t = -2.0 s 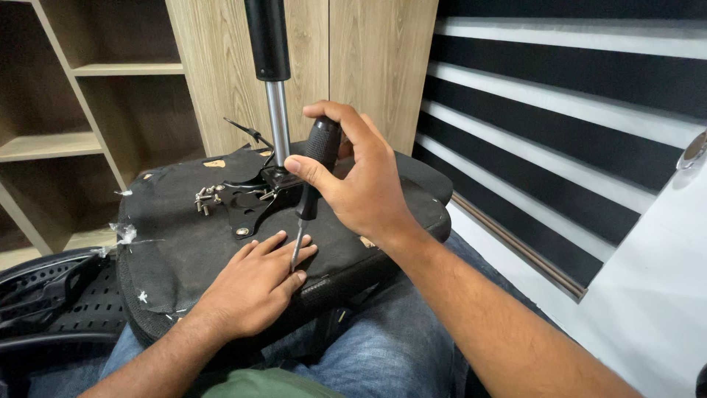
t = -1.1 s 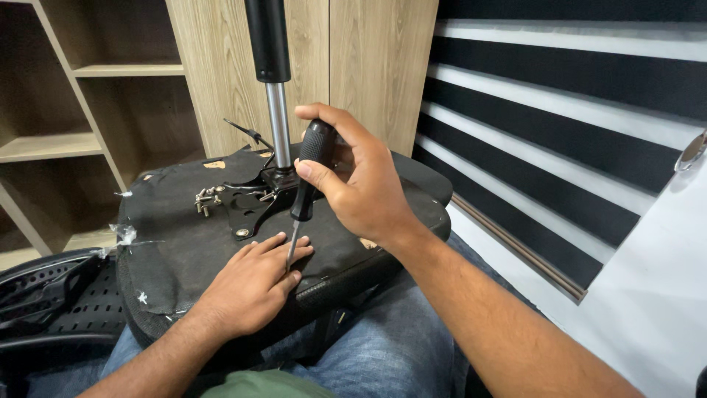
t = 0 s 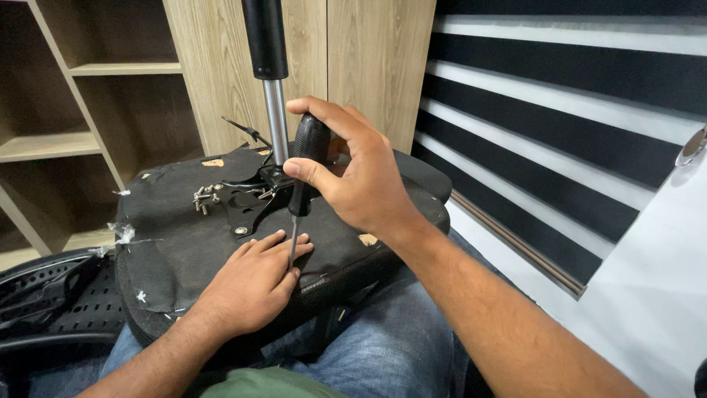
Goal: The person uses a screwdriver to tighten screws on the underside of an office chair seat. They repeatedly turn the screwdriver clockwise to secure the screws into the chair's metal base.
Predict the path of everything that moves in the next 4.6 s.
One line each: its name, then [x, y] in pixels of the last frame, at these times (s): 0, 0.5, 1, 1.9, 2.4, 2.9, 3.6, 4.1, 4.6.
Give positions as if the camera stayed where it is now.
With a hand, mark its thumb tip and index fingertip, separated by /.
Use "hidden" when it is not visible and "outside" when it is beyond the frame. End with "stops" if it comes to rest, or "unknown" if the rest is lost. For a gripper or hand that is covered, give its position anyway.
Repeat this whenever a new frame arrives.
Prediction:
black-handled screwdriver: [302, 188] [296, 189] [294, 189] [307, 188] [311, 188] [307, 191] [307, 188] [323, 188] [338, 193]
right hand: [286, 169]/[289, 107] [283, 175]/[274, 112] [289, 180]/[273, 111] [289, 169]/[292, 117] [294, 156]/[296, 116] [290, 160]/[293, 120] [313, 141]/[297, 103] [332, 140]/[322, 113] [356, 143]/[342, 123]

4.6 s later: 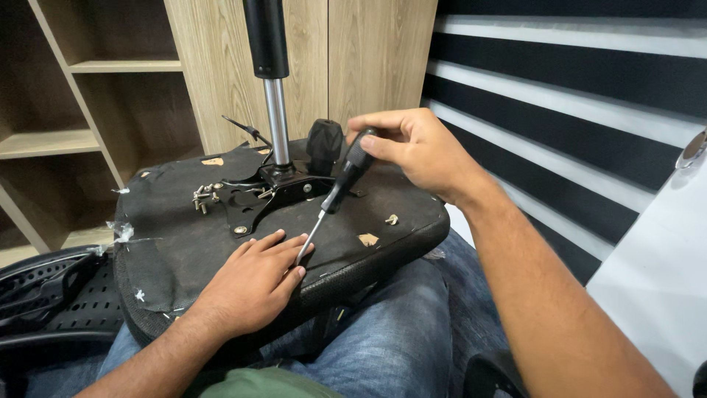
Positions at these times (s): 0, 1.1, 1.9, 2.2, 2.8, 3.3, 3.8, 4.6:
black-handled screwdriver: [338, 192] [312, 189] [319, 186] [313, 184] [313, 189] [425, 213] [469, 262] [475, 271]
small silver screw: hidden hidden hidden hidden [292, 281] [278, 281] [263, 280] [263, 280]
left hand: [300, 272]/[307, 243] [299, 272]/[308, 242] [298, 271]/[308, 243] [297, 271]/[308, 242] [311, 326]/[295, 234] [276, 333]/[288, 237] [258, 285]/[241, 248] [114, 255]/[105, 263]
right hand: [356, 143]/[342, 123] [313, 146]/[306, 117] [319, 141]/[319, 107] [316, 143]/[303, 102] [316, 147]/[320, 109] [406, 124]/[388, 148] [429, 210]/[439, 206] [428, 227]/[437, 227]

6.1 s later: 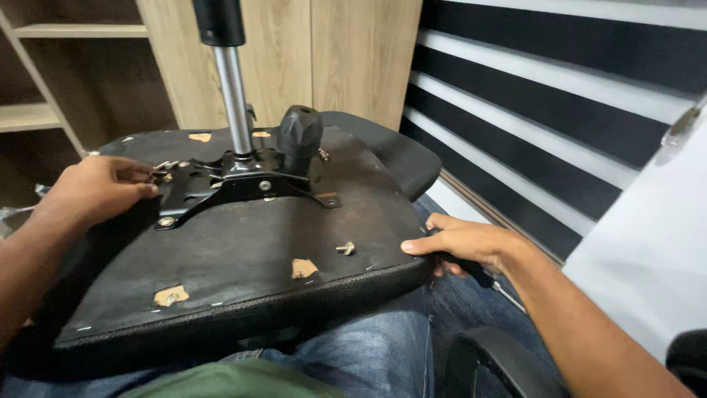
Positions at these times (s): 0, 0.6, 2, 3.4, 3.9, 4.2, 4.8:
black-handled screwdriver: [477, 272] [476, 276] [448, 205] [324, 156] [314, 153] [308, 166] [304, 160]
small silver screw: hidden hidden [220, 181] [304, 254] [307, 253] [309, 268] [304, 254]
left hand: [155, 194]/[147, 176] [216, 188]/[218, 170] [211, 173]/[222, 163] [307, 265]/[310, 257] [311, 270]/[315, 262] [315, 282]/[315, 275] [306, 265]/[313, 253]
right hand: [404, 245]/[421, 245] [406, 242]/[421, 241] [411, 220]/[426, 199] [314, 111]/[327, 35] [294, 94]/[292, 24] [284, 122]/[285, 50] [278, 127]/[285, 48]

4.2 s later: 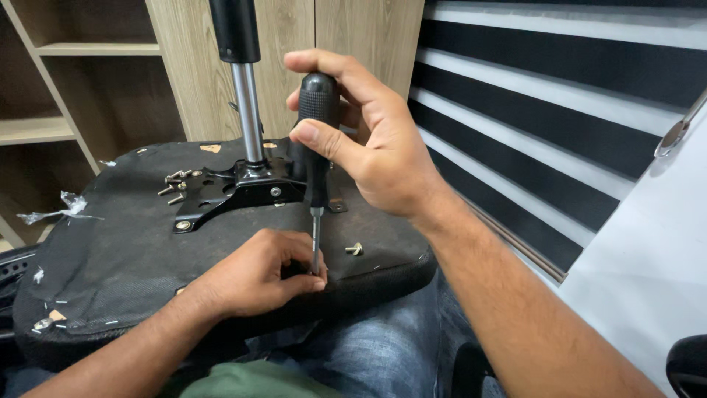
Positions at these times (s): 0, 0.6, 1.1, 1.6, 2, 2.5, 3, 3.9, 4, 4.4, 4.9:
black-handled screwdriver: [317, 175] [314, 170] [321, 166] [325, 165] [319, 163] [317, 162] [317, 160] [319, 159] stops
small silver screw: [315, 274] [311, 261] stops
left hand: [320, 288]/[321, 281] [312, 272]/[319, 261] [312, 276]/[315, 259] [324, 270]/[319, 262] [321, 270]/[323, 262] [335, 262]/[337, 228] [335, 256]/[332, 231] [329, 263]/[330, 226] stops
right hand: [296, 135]/[299, 72] [291, 139]/[299, 70] [302, 132]/[311, 63] [295, 129]/[312, 63] [307, 131]/[311, 46] [305, 125]/[308, 51] [300, 117]/[306, 35] [302, 108]/[309, 37] [310, 117]/[313, 44] [313, 126]/[314, 38] [318, 114]/[318, 43]

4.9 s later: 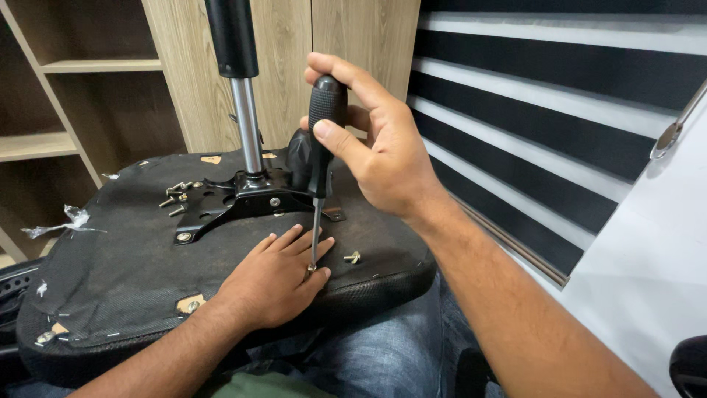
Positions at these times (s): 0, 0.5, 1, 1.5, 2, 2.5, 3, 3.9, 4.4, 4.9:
right hand: [315, 130]/[314, 63] [313, 128]/[316, 66] [304, 123]/[309, 56] [313, 123]/[317, 75] [304, 127]/[312, 69] [310, 131]/[322, 69] [312, 131]/[329, 75] [296, 127]/[304, 59] [298, 134]/[305, 63] [291, 146]/[303, 72]

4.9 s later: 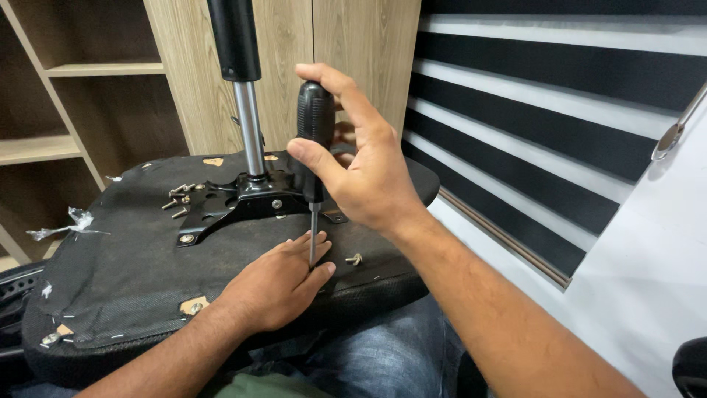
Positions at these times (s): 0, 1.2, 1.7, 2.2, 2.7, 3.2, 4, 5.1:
black-handled screwdriver: [314, 177] [310, 174] [316, 176] [322, 175] [329, 175] stops
right hand: [290, 148]/[302, 75] [299, 151]/[294, 66] [304, 151]/[307, 71] [304, 141]/[313, 67] [313, 137]/[332, 73] [314, 146]/[342, 79] [321, 135]/[324, 68] [309, 130]/[323, 78]

